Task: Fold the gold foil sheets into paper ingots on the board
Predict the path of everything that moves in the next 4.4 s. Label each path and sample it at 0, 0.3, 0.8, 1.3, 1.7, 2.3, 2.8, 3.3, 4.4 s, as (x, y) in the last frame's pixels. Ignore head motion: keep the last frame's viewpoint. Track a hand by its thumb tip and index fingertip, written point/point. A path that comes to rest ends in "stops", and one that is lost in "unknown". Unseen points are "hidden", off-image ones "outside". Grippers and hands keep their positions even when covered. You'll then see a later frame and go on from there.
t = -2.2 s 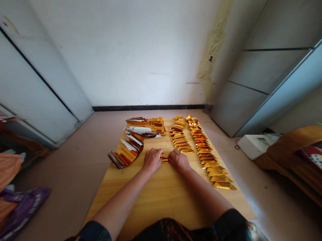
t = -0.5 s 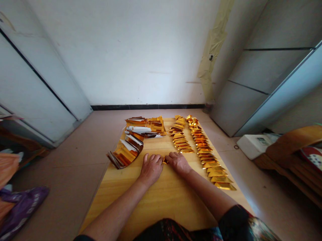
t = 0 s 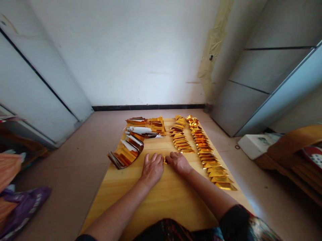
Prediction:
left hand: (162, 162)/(165, 159) (162, 163)/(165, 159) (164, 159)/(163, 159) (163, 160)/(164, 157) (162, 162)/(162, 160) (160, 161)/(161, 165) (158, 167)/(162, 167) (157, 168)/(161, 168) (155, 168)/(159, 169)
right hand: (168, 161)/(168, 161) (171, 161)/(171, 162) (171, 160)/(173, 161) (170, 160)/(171, 158) (172, 160)/(171, 159) (169, 159)/(170, 162) (173, 163)/(172, 166) (170, 162)/(167, 162) (168, 164)/(169, 160)

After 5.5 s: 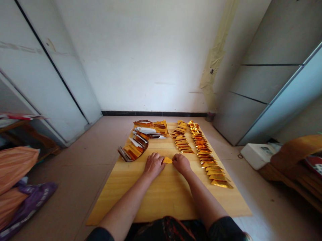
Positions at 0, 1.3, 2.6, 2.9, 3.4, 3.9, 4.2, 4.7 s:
folded gold foil ingot: (168, 160) (165, 162) (164, 161) (165, 161) (168, 160) (183, 157) (187, 156) (186, 152)
left hand: (164, 163)/(164, 159) (161, 158)/(160, 161) (157, 160)/(162, 156) (158, 160)/(161, 158) (162, 160)/(163, 160) (172, 165)/(171, 159) (171, 165)/(171, 163) (171, 165)/(170, 165)
right hand: (176, 160)/(173, 161) (170, 160)/(170, 161) (171, 160)/(170, 161) (172, 160)/(171, 161) (173, 160)/(173, 160) (187, 156)/(187, 159) (191, 155)/(190, 157) (191, 152)/(190, 154)

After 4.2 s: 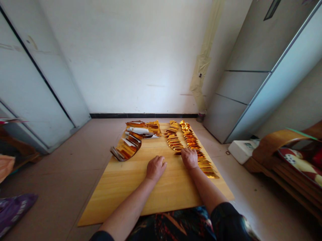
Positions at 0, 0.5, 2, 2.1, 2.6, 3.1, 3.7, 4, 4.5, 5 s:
gold foil sheet with white back: hidden hidden hidden hidden hidden hidden (129, 154) (132, 152) (138, 147) (159, 162)
left hand: (164, 163)/(164, 161) (164, 163)/(163, 163) (129, 154)/(129, 158) (128, 154)/(129, 159) (130, 154)/(130, 157) (130, 154)/(131, 157) (129, 155)/(130, 159) (128, 153)/(129, 157) (132, 150)/(135, 150) (156, 158)/(152, 154)
right hand: (183, 152)/(182, 155) (182, 150)/(182, 151) (164, 163)/(163, 165) (164, 163)/(163, 165) (164, 163)/(163, 165) (164, 163)/(163, 165) (164, 163)/(163, 165) (164, 163)/(163, 165) (164, 162)/(162, 165) (162, 153)/(162, 150)

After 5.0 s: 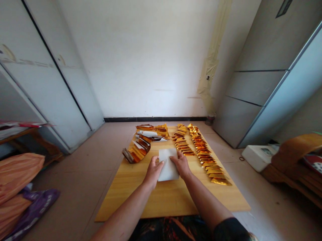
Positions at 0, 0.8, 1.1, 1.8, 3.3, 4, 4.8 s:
gold foil sheet with white back: (168, 165) (169, 170) (169, 172) (169, 166) (170, 163) (168, 165) (168, 165)
left hand: (165, 161)/(161, 157) (160, 178)/(169, 168) (160, 174)/(166, 173) (163, 168)/(164, 172) (162, 165)/(162, 170) (162, 166)/(163, 155) (165, 168)/(165, 167)
right hand: (170, 156)/(170, 153) (173, 163)/(172, 156) (172, 164)/(172, 157) (176, 170)/(173, 169) (177, 161)/(177, 159) (175, 162)/(175, 162) (175, 163)/(175, 165)

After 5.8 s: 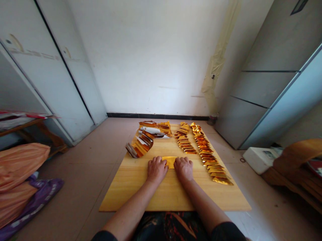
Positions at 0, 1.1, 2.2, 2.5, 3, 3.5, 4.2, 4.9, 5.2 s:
left hand: (167, 166)/(166, 164) (166, 167)/(166, 163) (161, 167)/(166, 162) (161, 167)/(166, 162) (161, 167)/(166, 162) (164, 170)/(167, 161) (164, 159)/(164, 159) (164, 159)/(165, 155) (164, 159)/(165, 156)
right hand: (176, 162)/(177, 163) (177, 162)/(172, 160) (171, 168)/(171, 166) (176, 168)/(174, 166) (178, 166)/(175, 164) (175, 167)/(174, 167) (177, 159)/(177, 161) stops

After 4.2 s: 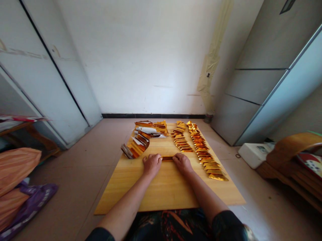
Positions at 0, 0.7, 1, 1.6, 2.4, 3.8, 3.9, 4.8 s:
right hand: (174, 158)/(174, 160) (173, 156)/(174, 157) (173, 156)/(174, 157) (174, 155)/(174, 156) (173, 155)/(173, 157) (171, 162)/(170, 160) (172, 161)/(171, 160) (169, 160)/(166, 158)

